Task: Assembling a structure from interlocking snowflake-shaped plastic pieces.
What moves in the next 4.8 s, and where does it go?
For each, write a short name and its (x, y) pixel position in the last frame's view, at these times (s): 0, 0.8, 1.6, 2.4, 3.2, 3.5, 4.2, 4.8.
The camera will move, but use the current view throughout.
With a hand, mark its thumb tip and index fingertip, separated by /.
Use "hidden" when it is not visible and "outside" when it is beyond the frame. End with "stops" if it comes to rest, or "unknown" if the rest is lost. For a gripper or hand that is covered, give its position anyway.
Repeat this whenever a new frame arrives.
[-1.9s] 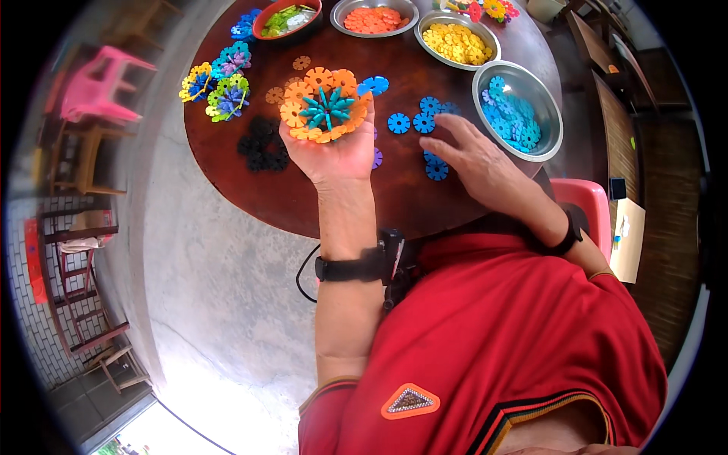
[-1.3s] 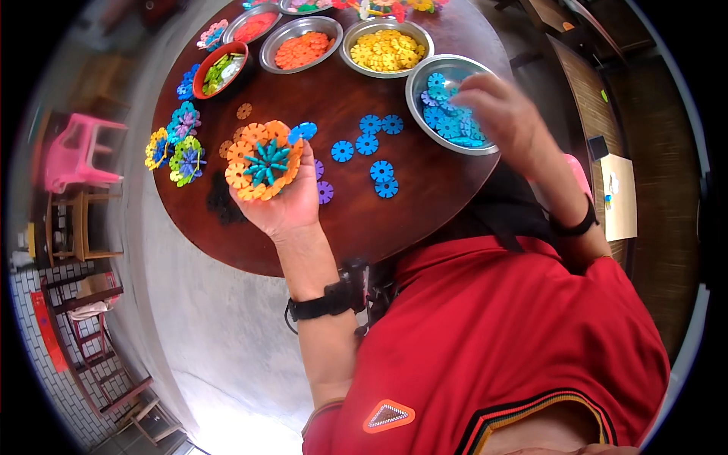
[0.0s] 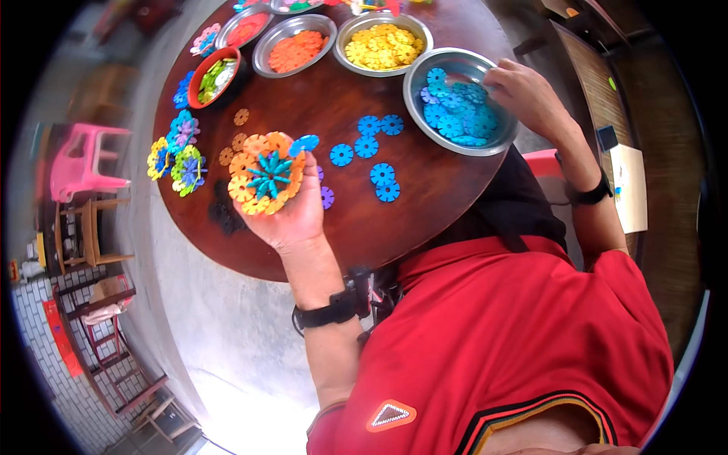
orange and teal snowflake flower structure: (267, 174) (275, 167) (276, 165) (278, 167) (288, 160) (301, 145) (311, 154) (310, 158)
metal bowl of blue pieces: (460, 101) (463, 101) (468, 98) (473, 31) (467, 27) stops
blue snowflake piece: hidden hidden (479, 180) (501, 75) (353, 138) (363, 119) (371, 132) (361, 149)
left hand: (235, 173)/(248, 142) (235, 175)/(252, 136) (241, 167)/(254, 136) (235, 177)/(254, 139) (240, 175)/(256, 134) (249, 168)/(274, 118) (265, 157)/(284, 124) (264, 158)/(284, 129)
right hand: (497, 87)/(492, 79) (454, 93)/(454, 82) (490, 173)/(465, 138) (511, 72)/(501, 58) (364, 142)/(362, 131) (373, 124)/(374, 115) (379, 138)/(383, 127) (376, 153)/(377, 141)

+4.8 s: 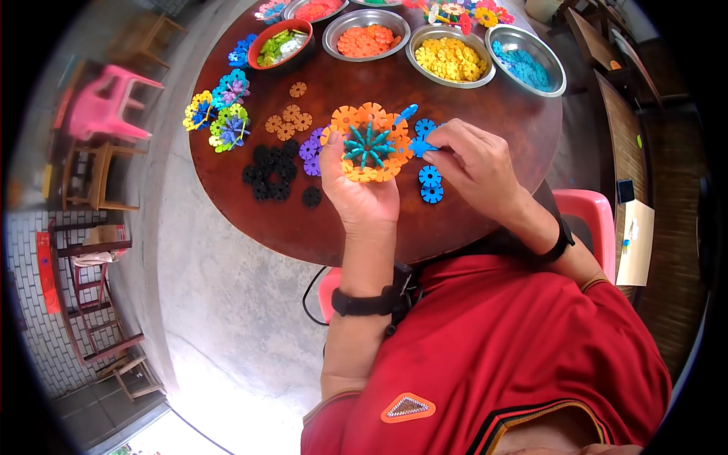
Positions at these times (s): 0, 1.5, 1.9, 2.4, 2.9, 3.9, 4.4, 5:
orange and teal snowflake flower structure: (367, 143) (398, 137) (351, 127) (372, 138) (381, 139) (451, 151) (443, 146) (419, 153)
blue snowflake piece: (421, 147) (437, 104) (368, 81) (403, 98) (408, 99) (508, 109) (489, 101) (451, 132)
blue snowflake piece: (429, 176) (429, 176) (429, 173) (439, 134) (442, 132) (496, 170) (503, 149) (456, 160)
left hand: (323, 132)/(346, 110) (353, 113)/(398, 99) (302, 131)/(337, 98) (308, 129)/(355, 99) (324, 120)/(369, 99) (464, 206)/(425, 94) (429, 161)/(420, 100) (421, 130)/(387, 122)
right hand: (433, 153)/(438, 142) (467, 108)/(470, 92) (435, 173)/(424, 161) (452, 138)/(453, 126) (453, 138)/(457, 128) (490, 176)/(497, 158) (502, 157)/(510, 143) (461, 164)/(469, 157)

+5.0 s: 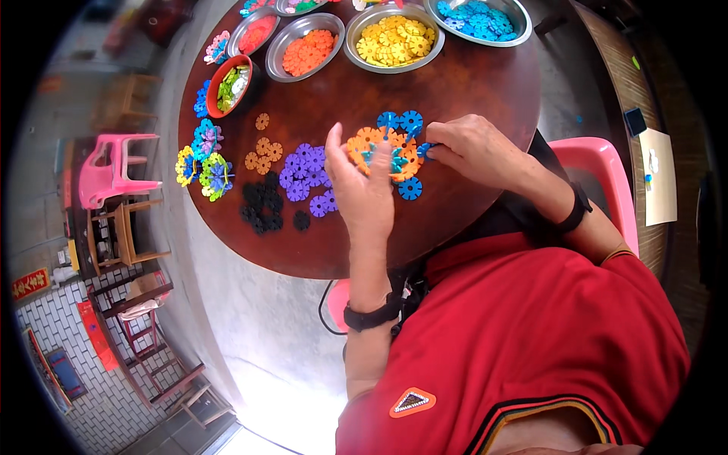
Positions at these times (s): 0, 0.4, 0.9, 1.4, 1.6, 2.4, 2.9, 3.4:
orange and teal snowflake flower structure: (384, 154) (374, 143) (427, 176) (464, 209) (460, 217) (451, 217) (446, 216) (459, 210)
blue snowflake piece: (411, 122) (406, 119) (468, 162) (509, 209) (500, 215) (484, 234) (483, 245) (501, 239)
blue snowflake piece: (424, 149) (411, 145) (473, 148) (500, 150) (487, 159) (473, 180) (476, 191) (490, 179)
left hand: (372, 136)/(346, 131) (392, 160)/(389, 154) (412, 178)/(407, 163) (451, 175)/(423, 136) (440, 184)/(424, 165) (463, 203)/(444, 187) (439, 197)/(429, 190) (449, 199)/(442, 182)
right hand: (433, 150)/(441, 140) (422, 145)/(428, 144) (478, 158)/(456, 129) (487, 167)/(493, 143) (481, 176)/(487, 155) (477, 191)/(486, 175) (481, 200)/(498, 184) (492, 194)/(514, 175)

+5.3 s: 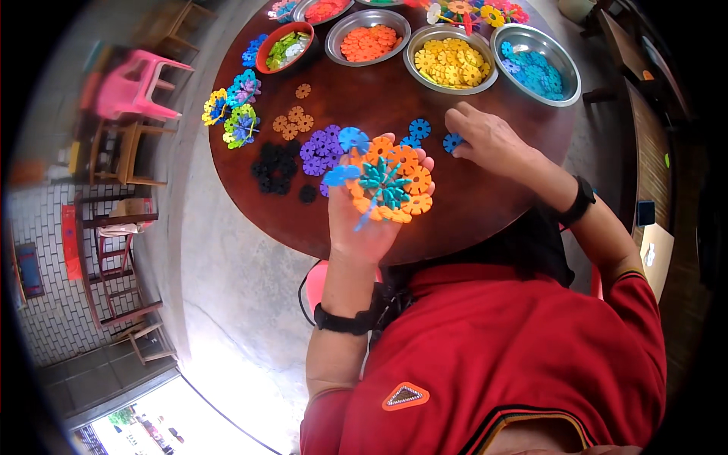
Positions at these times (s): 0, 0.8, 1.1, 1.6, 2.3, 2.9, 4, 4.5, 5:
orange and teal snowflake flower structure: (387, 181) (455, 200) (456, 194) (453, 198) (481, 216) (479, 225) (368, 208) (411, 204) (425, 198)
blue snowflake piece: (340, 175) (419, 245) (479, 252) (472, 254) (502, 280) (500, 290) (391, 253) hidden hidden
blue snowflake piece: (364, 218) (427, 179) (488, 213) (492, 223) (527, 252) (524, 261) (411, 239) (444, 250) (458, 249)
blue snowflake piece: (453, 142) (502, 154) (506, 146) (503, 162) (533, 199) (522, 220) (401, 201) (461, 218) (479, 216)
blue snowflake piece: (420, 129) (420, 129) (420, 129) (420, 129) (420, 129) (420, 129) (423, 133) (453, 142) (468, 166)
left hand: (345, 152)/(392, 134) (419, 168)/(464, 159) (478, 214)/(453, 151) (474, 231)/(450, 156) (514, 270)/(483, 171) (507, 278)/(494, 191) (392, 221)/(349, 162) (428, 237)/(390, 160) (442, 235)/(403, 153)
right hand: (458, 144)/(458, 127) (498, 159)/(506, 149) (501, 158)/(511, 147) (498, 172)/(506, 159) (521, 213)/(541, 187) (510, 232)/(544, 211) (435, 130)/(428, 125) (460, 142)/(455, 130) (483, 163)/(485, 149)

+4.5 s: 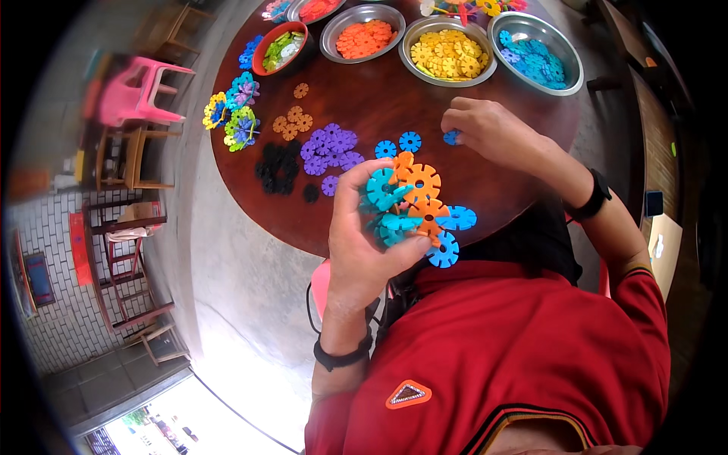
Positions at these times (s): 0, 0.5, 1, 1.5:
orange and teal snowflake flower structure: (407, 204) (421, 198) (425, 201) (430, 210)
blue snowflake piece: (442, 249) (455, 248) (457, 254) (458, 271)
blue snowflake piece: (456, 218) (469, 217) (472, 223) (479, 241)
blue snowflake piece: (452, 136) (468, 162) (470, 164) (479, 177)
left hand: (425, 237)/(385, 160) (439, 235)/(397, 153) (440, 239)/(403, 154) (459, 234)/(412, 160)
right hand: (459, 136)/(453, 125) (479, 160)/(480, 145) (480, 165)/(482, 149) (482, 188)/(492, 171)

